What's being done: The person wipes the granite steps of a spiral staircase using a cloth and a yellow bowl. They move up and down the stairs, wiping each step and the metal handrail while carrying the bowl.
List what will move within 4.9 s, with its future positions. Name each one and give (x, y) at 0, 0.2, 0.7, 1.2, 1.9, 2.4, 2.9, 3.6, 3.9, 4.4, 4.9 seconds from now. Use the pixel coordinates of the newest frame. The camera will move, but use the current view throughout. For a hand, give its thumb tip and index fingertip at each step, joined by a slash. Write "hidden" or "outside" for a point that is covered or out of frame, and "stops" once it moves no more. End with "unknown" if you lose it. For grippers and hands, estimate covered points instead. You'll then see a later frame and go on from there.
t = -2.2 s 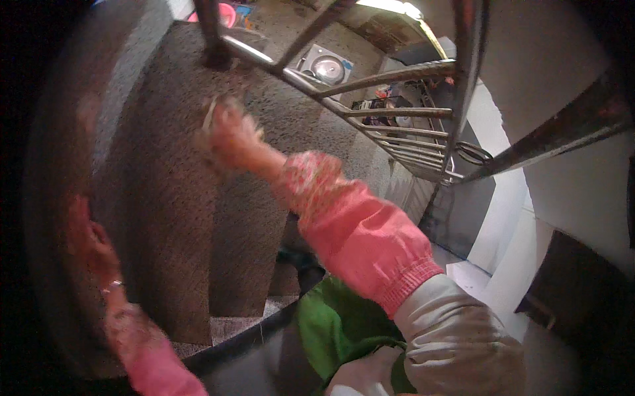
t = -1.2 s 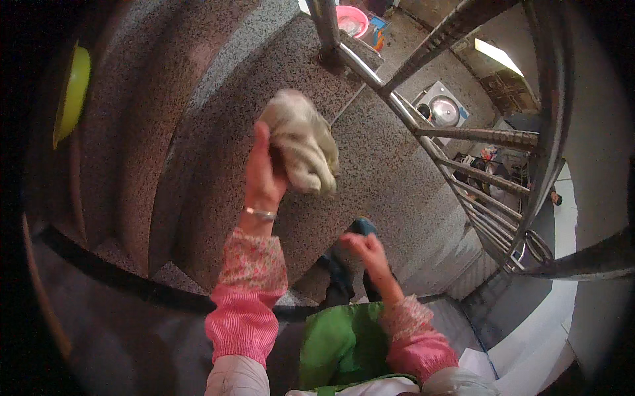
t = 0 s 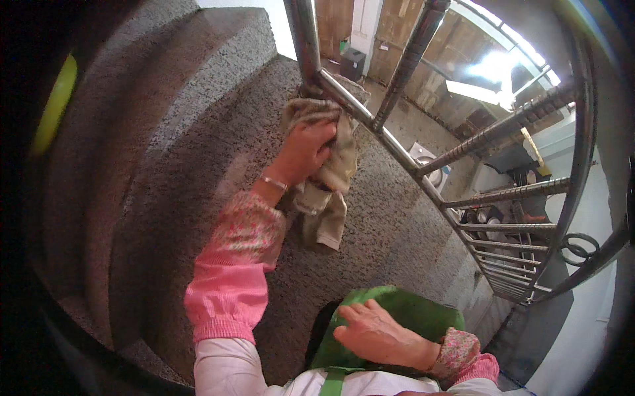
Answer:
beige cleaning cloth: (325, 166) (320, 186) (328, 173) (327, 178) (338, 165) (346, 162) (327, 175) (381, 224) (371, 204) (373, 178) (375, 172)
left hand: (325, 150)/(333, 131) (318, 177)/(325, 149) (329, 161)/(336, 142) (327, 162)/(333, 145) (342, 124)/(344, 107) (351, 124)/(347, 114) (331, 143)/(332, 118) (349, 205)/(359, 185) (375, 211)/(372, 186) (385, 156)/(378, 143) (369, 158)/(361, 148)
right hand: (349, 340)/(350, 338) (380, 325)/(384, 323) (373, 323)/(374, 321) (369, 324)/(370, 322) (374, 328)/(376, 327) (357, 322)/(356, 318) (381, 332)/(381, 329) (391, 333)/(393, 333) (393, 333)/(395, 333) (393, 332)/(395, 330) (384, 334)/(389, 328)

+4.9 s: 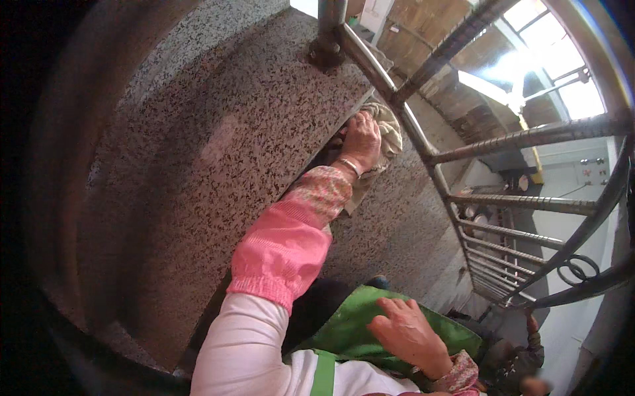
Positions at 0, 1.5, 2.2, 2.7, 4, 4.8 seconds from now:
beige cleaning cloth: (380, 148) (407, 184) (408, 177) (379, 240) (274, 295) (242, 372)
left hand: (375, 133)/(368, 121) (419, 166)/(421, 156) (409, 152)/(407, 141) (377, 248)/(381, 238) (266, 299)/(261, 288) (219, 374)/(220, 359)
right hand: (376, 333)/(382, 327) (387, 344)/(390, 341) (384, 346)/(389, 342) (375, 353)/(382, 351) outside outside

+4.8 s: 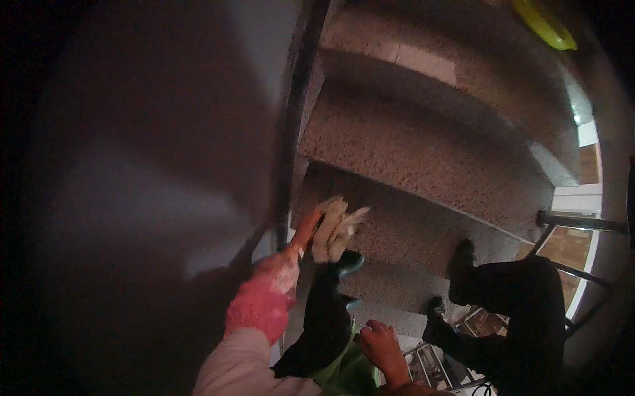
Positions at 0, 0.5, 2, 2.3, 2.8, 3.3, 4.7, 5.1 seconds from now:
beige cleaning cloth: (335, 230) (360, 153) (395, 58) (382, 54) (365, 61) outside (360, 48) (370, 43)
left hand: (324, 210)/(332, 205) (323, 173)/(351, 170) (373, 18)/(378, 6) (369, 90)/(367, 83) (377, 88)/(373, 74) (373, 92)/(371, 93) (373, 76)/(376, 70) (367, 150)/(371, 143)
right hand: (361, 340)/(366, 338) (354, 186)/(363, 166) (354, 40)/(362, 33) (343, 46)/(346, 34) (345, 43)/(340, 41) outside (338, 42)/(343, 40) (373, 27)/(375, 27)

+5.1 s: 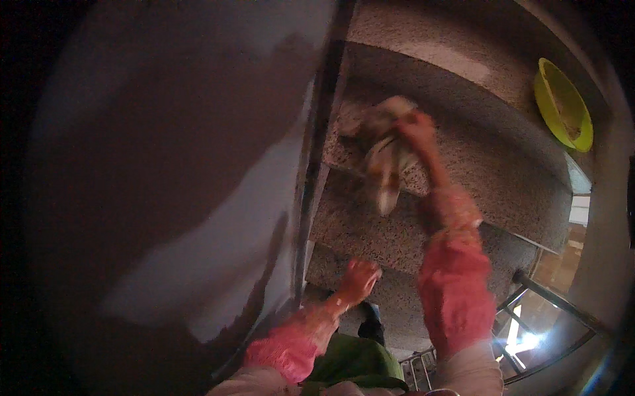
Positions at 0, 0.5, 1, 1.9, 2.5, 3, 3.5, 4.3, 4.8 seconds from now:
beige cleaning cloth: (385, 147) (351, 149) (378, 214) (353, 221) (376, 203) (336, 196) (329, 218) (307, 263) (333, 209)
yellow plastic bowl: (564, 106) (564, 106) (564, 106) (441, 272) (449, 250) (431, 261) (442, 263) (436, 261) (427, 262)
left hand: (371, 275)/(375, 271) (321, 299)/(325, 298) (347, 207)/(342, 188) (318, 219)/(318, 203) (382, 210)/(390, 188) (342, 180)/(343, 165) (328, 190)/(326, 179) (309, 248)/(312, 238) (330, 199)/(335, 183)
right hand: (390, 126)/(392, 120) (347, 162)/(352, 153) (487, 121)/(478, 124) (437, 302)/(440, 294) (431, 275)/(434, 272) (427, 284)/(433, 279) (432, 286)/(437, 282) (426, 284)/(429, 279) (425, 287)/(432, 282)

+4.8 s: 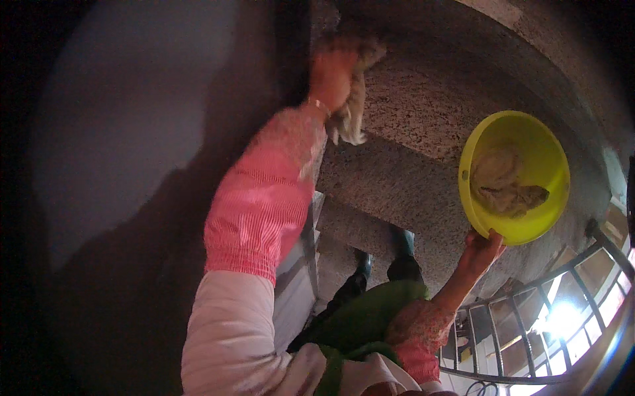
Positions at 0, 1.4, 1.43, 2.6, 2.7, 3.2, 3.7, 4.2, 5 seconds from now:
beige cleaning cloth: (352, 91) (356, 166) (359, 166) (347, 155) (354, 166) (335, 196) (333, 216) (339, 178) outside
yellow plastic bowl: (514, 177) (510, 195) (508, 193) (513, 179) (518, 184) (520, 199) (507, 211) (514, 221) (498, 214)
left hand: (347, 78)/(353, 53) (355, 157)/(354, 136) (360, 157)/(360, 136) (341, 144)/(343, 134) (340, 165)/(341, 153) (338, 170)/(343, 160) (322, 196)/(323, 192) (343, 177)/(349, 164) outside
right hand: (495, 227)/(502, 219) (488, 250)/(492, 237) (487, 249)/(491, 235) (494, 239)/(499, 226) (496, 244)/(501, 231) (494, 256)/(496, 243) (484, 265)/(489, 252) (488, 274)/(492, 262) (474, 261)/(482, 251)

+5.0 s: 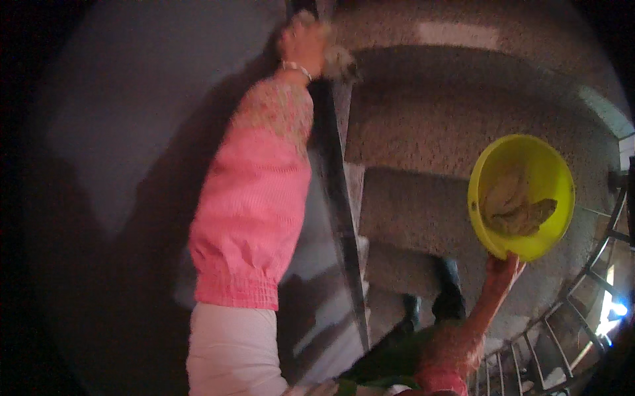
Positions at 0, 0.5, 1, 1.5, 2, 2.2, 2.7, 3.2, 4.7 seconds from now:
beige cleaning cloth: (330, 57) (346, 184) (339, 138) outside outside outside (326, 95) (359, 244) (358, 270)
yellow plastic bowl: (521, 198) (538, 195) (538, 169) (538, 147) stops
left hand: (327, 56)/(329, 41) (350, 214)/(352, 208) (331, 143)/(339, 132) outside unknown
right hand: (515, 250)/(522, 242) (527, 250)/(531, 244) (528, 214)/(532, 210) (471, 35)/(482, 38) (467, 42)/(479, 51) (466, 49)/(479, 54) (457, 32)/(467, 34) (468, 27)/(483, 30) (490, 335)/(489, 334)

